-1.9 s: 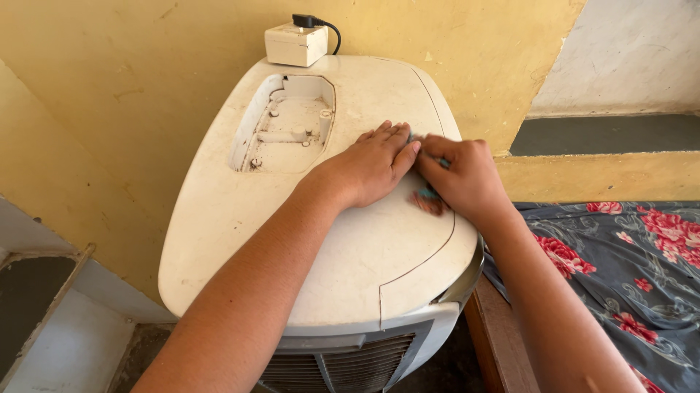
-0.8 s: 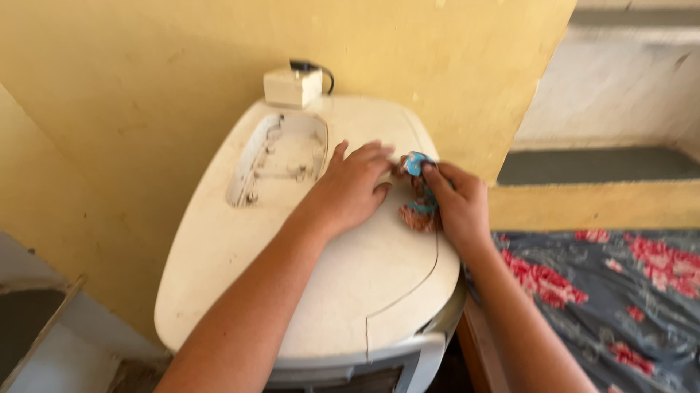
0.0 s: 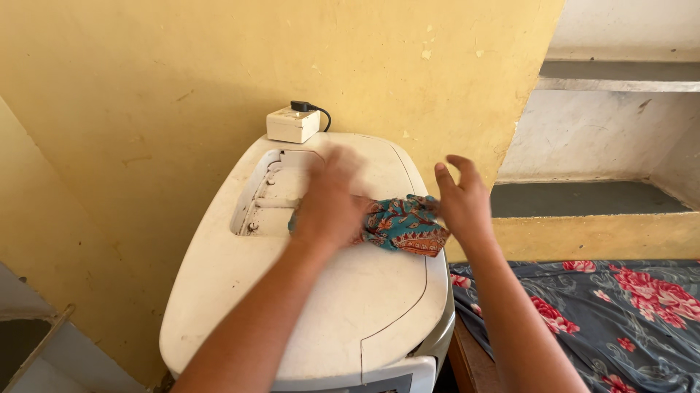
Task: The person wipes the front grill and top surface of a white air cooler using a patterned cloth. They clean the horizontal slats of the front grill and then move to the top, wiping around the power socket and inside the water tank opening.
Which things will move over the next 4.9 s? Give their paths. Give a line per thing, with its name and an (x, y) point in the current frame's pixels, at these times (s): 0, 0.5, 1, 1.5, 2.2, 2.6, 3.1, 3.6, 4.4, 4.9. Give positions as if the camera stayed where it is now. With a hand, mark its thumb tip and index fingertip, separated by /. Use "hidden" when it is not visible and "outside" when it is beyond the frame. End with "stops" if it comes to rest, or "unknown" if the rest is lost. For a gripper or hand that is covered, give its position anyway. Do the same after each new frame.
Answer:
teal and orange patterned cloth: (392, 224) (339, 259) (289, 250) (237, 271) (249, 257) (278, 206) (277, 221) (295, 183) (310, 167) (263, 172)
left hand: (369, 194)/(362, 161) (382, 296)/(386, 274) (301, 263)/(312, 228) (276, 298)/(282, 258) (213, 264)/(222, 232) (250, 201)/(253, 183) (249, 227)/(247, 201) (269, 184)/(264, 166) (289, 167)/(280, 152) (251, 186)/(254, 163)
right hand: (438, 169)/(450, 161) (401, 183)/(408, 181) (352, 242)/(331, 203) (320, 238)/(320, 219) (282, 233)/(295, 235) (270, 228)/(293, 239) (279, 232)/(293, 237) (264, 229)/(289, 239) (249, 222)/(271, 234) (223, 215)/(266, 203)

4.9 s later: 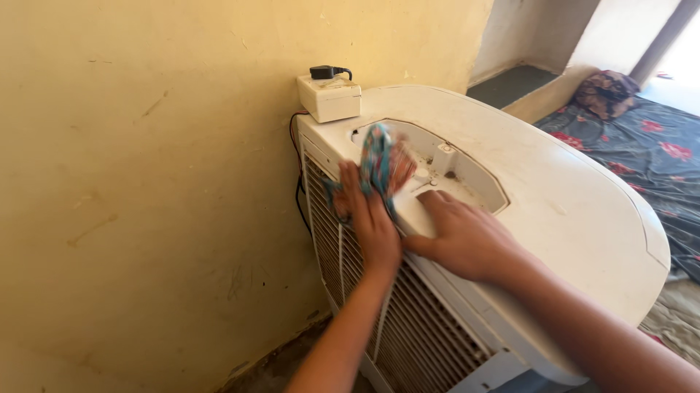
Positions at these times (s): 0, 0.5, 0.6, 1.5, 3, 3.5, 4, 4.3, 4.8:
teal and orange patterned cloth: (377, 169) (334, 144) (317, 144) (320, 169) (333, 183) (308, 157) (357, 211) (345, 202) (387, 244)
left hand: (373, 193)/(349, 165) (331, 164)/(321, 153) (318, 162)/(306, 154) (335, 180)/(338, 175) (332, 182)/(332, 186) (317, 160)/(315, 168) (358, 228)/(361, 223) (344, 205)/(344, 204) (389, 261)/(387, 248)

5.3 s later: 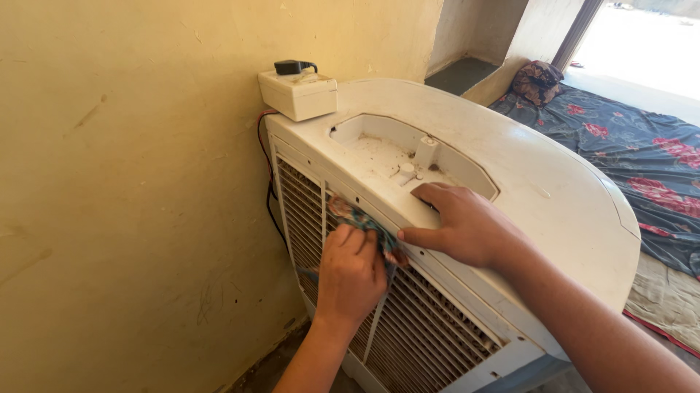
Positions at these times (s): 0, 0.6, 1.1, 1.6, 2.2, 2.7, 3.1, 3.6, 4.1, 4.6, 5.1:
teal and orange patterned cloth: (369, 226) (375, 266) (405, 266) (423, 291) (476, 320) (465, 336) (425, 288) (461, 321) (410, 310) (438, 324) (379, 281)
left hand: (378, 249)/(375, 233) (370, 252)/(380, 254) (407, 281)/(401, 257) (424, 304)/(425, 281) (481, 349)/(482, 325) (462, 339)/(468, 320) (431, 299)/(408, 264) (484, 339)/(467, 310) (431, 299)/(394, 283) (469, 330)/(457, 309) (394, 284)/(399, 276)
right hand: (404, 236)/(419, 198) (402, 236)/(418, 196) (403, 234)/(417, 193) (403, 231)/(418, 193) (400, 220)/(417, 196) (396, 220)/(417, 197) (398, 220)/(419, 200) (401, 218)/(423, 207) (407, 215)/(425, 208) stops

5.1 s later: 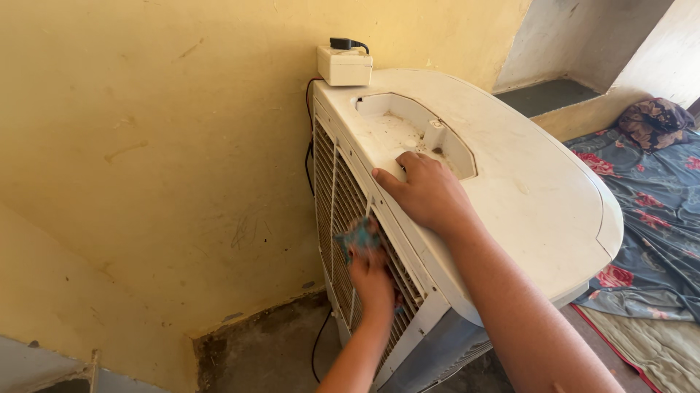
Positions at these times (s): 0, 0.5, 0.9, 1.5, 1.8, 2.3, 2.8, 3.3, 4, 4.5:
teal and orange patterned cloth: (362, 239) (360, 232) (377, 265) (359, 235) (385, 282) (359, 255) (339, 199) (341, 184) (347, 190) (349, 203)
left hand: (373, 245)/(381, 242) (372, 241)/(365, 239) (385, 273)/(383, 271) (371, 230)/(363, 231) (399, 292)/(393, 285) (370, 257)/(367, 252) (347, 204)/(352, 206) (349, 183)/(340, 183) (356, 189)/(347, 187) (357, 199)/(358, 207)

